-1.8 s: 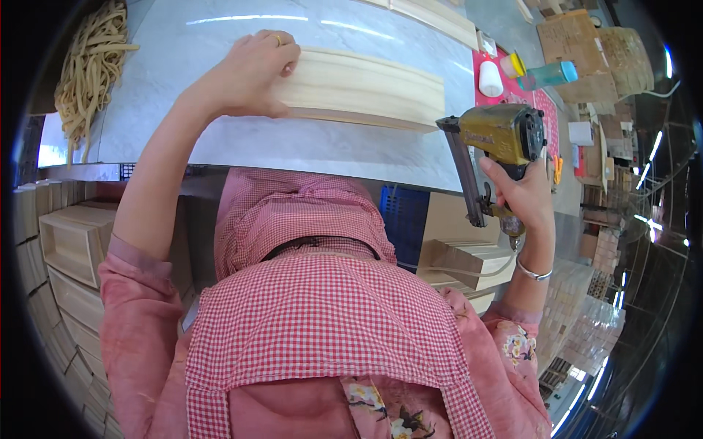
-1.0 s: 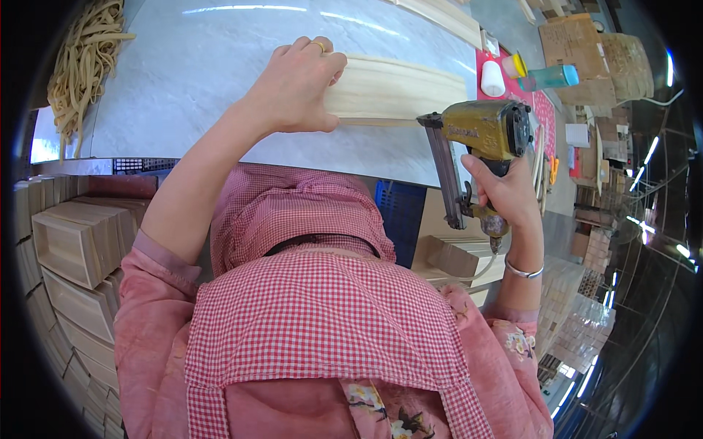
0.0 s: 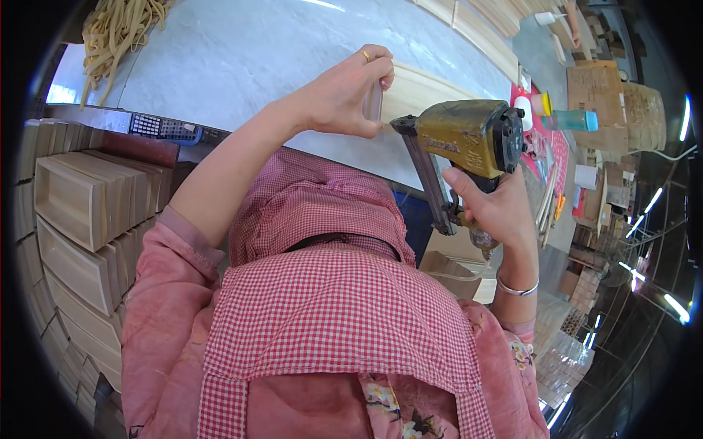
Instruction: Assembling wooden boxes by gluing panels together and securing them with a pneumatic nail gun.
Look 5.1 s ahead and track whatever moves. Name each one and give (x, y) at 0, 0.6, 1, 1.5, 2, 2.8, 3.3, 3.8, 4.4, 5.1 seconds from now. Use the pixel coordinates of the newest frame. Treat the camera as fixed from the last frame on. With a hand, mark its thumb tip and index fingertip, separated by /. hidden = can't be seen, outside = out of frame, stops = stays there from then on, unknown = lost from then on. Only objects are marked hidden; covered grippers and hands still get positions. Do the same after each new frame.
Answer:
light wooden box: (434, 97) (365, 80) (377, 65) (376, 66) (373, 71) (370, 73) (371, 76) (376, 79) (393, 85) (363, 87)
yellow pneumatic nail gun: (467, 143) (489, 164) (496, 188) (462, 196) (466, 194) (474, 179) (486, 165) (487, 153) (520, 160) (519, 152)
left hand: (370, 122)/(380, 85) (327, 161)/(304, 91) (366, 94)/(366, 79) (347, 12)/(322, 1) (337, 12)/(315, 2) outside outside outside (358, 69)/(408, 27) (413, 119)/(410, 64)
right hand: (448, 174)/(457, 160) (469, 193)/(477, 178) (479, 204)/(487, 198) (439, 217)/(451, 201) (449, 213)/(459, 198) (455, 203)/(471, 182) (469, 191)/(481, 177) (474, 183)/(483, 164) (504, 183)/(514, 170) (503, 171)/(507, 175)

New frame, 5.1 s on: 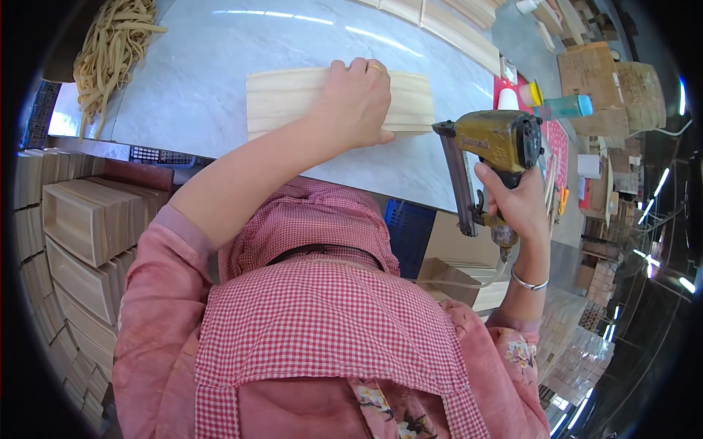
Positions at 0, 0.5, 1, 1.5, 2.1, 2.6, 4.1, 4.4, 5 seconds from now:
light wooden box: (330, 101) (327, 102) (344, 103) (351, 101) (337, 97) (330, 96) (311, 86) (309, 89) (317, 84)
yellow pneumatic nail gun: (497, 146) (491, 148) (464, 140) (446, 133) (372, 145) (336, 139) (300, 94) (298, 92) (529, 148)
left hand: (383, 127)/(373, 71) (384, 130)/(373, 70) (311, 131)/(311, 65) (324, 124)/(321, 68) (292, 147)/(268, 64) (295, 142)/(275, 70) (295, 138)/(267, 62) (295, 143)/(266, 67) (241, 82)/(240, 113)
right hand: (480, 168)/(487, 173) (473, 168)/(477, 174) (457, 166)/(468, 164) (438, 164)/(450, 161) (383, 180)/(401, 158) (356, 183)/(374, 154) (340, 139)/(366, 116) (342, 139)/(363, 111) (519, 176)/(533, 162)

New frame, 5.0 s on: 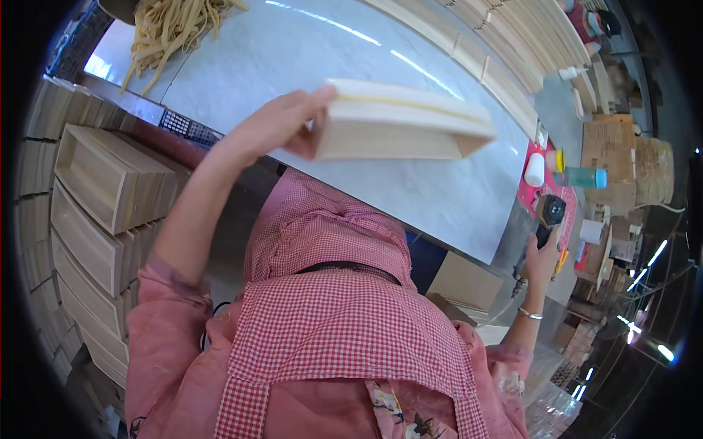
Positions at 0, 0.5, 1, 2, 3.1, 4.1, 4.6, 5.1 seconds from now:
light wooden box: (398, 121) (380, 104) (378, 103) (382, 102) (387, 103) stops
yellow pneumatic nail gun: (548, 214) (527, 222) (530, 232) stops
left hand: (329, 95)/(312, 122) (293, 65)/(290, 84) (297, 66)/(294, 80) (303, 62)/(307, 91) (296, 76)/(299, 93) (326, 96)/(314, 102) (322, 123)/(314, 107) (306, 116)/(300, 99)
right hand: (533, 235)/(547, 225) (526, 229)/(536, 226) (453, 107)/(452, 120) (458, 101)/(465, 128) (467, 108)/(468, 122) (336, 128)/(356, 118) (351, 130)/(361, 122) (347, 130)/(357, 122)

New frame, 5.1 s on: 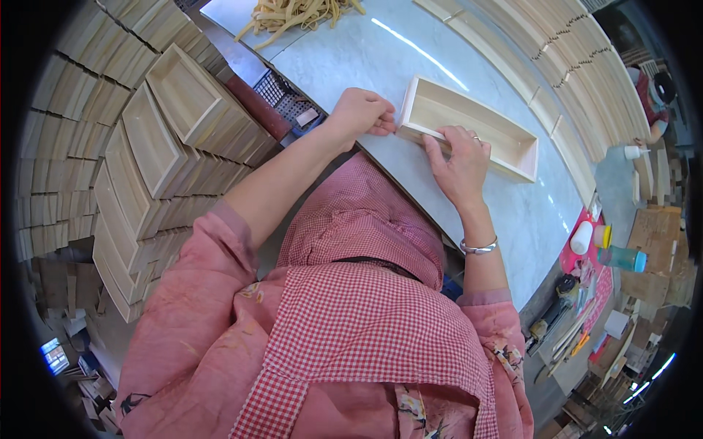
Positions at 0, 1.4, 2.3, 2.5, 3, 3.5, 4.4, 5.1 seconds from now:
light wooden box: (469, 130) (477, 134) (524, 104) (528, 104) (527, 103) (524, 103) (479, 92) (451, 129)
yellow pneumatic nail gun: (562, 293) (562, 295) (690, 187) hidden hidden hidden (561, 299) (565, 306)
left hand: (396, 118)/(393, 105) (419, 123)/(404, 72) (557, 96)/(544, 35) (565, 100)/(549, 41) (564, 100)/(548, 41) (564, 105)/(549, 41) (447, 74)/(460, 11) (384, 100)/(378, 82)
right hand: (427, 141)/(437, 138) (550, 300)/(558, 303) (658, 209)/(680, 174) (659, 181)/(673, 144) (656, 169)/(667, 135) (650, 172)/(661, 147) (548, 317)/(561, 312) (527, 171)/(532, 162)

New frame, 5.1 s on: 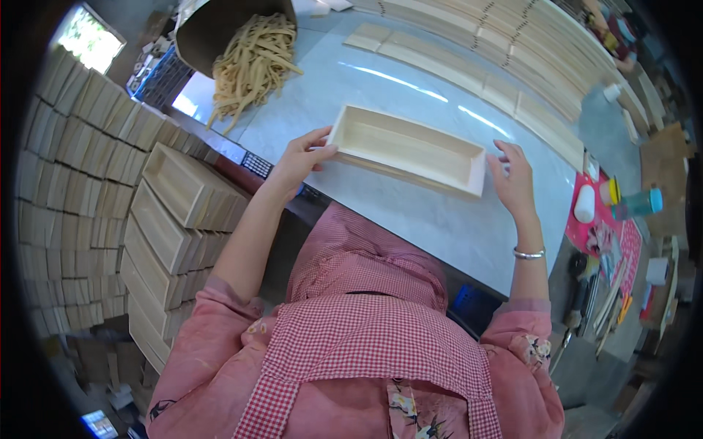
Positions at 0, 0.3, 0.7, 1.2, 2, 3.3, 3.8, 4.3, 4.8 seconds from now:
light wooden box: (406, 150) (399, 169) (388, 165) (142, 194) (151, 345) hidden hidden hidden hidden
grooved foldable wooden strip: (475, 90) (475, 90) (475, 90) (475, 90) (475, 90) (465, 94) (467, 116) (467, 117) (434, 106)
left hand: (334, 147)/(329, 132) (338, 119)/(335, 120) (382, 212)/(376, 179) (159, 245)/(146, 233) (160, 339)/(158, 336) (366, 71)/(380, 44) (349, 58)/(365, 49) (352, 124)/(352, 123) (346, 138)/(354, 130)
right hand: (494, 161)/(497, 150) (446, 171)/(448, 171) (421, 198)/(420, 193) (335, 222)/(329, 198) (324, 232)/(321, 217) (538, 162)/(537, 147) (565, 209)/(566, 198) (528, 202)/(527, 182) (472, 197)/(465, 183)

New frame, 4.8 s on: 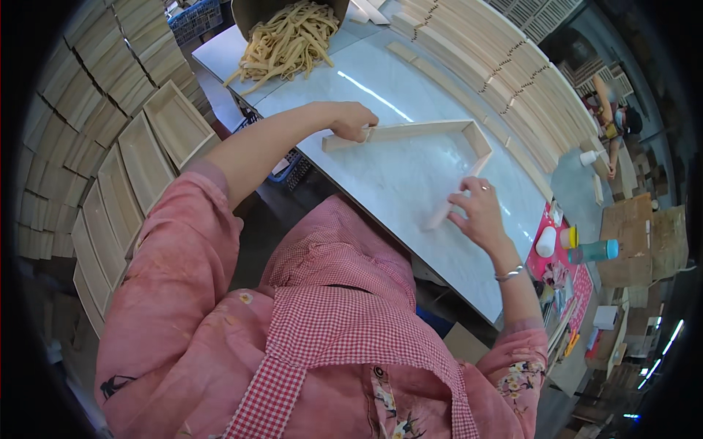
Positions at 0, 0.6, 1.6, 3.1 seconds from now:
grooved foldable wooden strip: (445, 127) (422, 150) (419, 147) (450, 144)
left hand: (356, 134)/(363, 130) (372, 131)/(382, 128) (356, 170)/(372, 124) (392, 98)/(371, 136)
right hand: (456, 212)/(453, 199) (385, 181)/(400, 180) (385, 175)/(399, 171) (506, 166)/(497, 172)

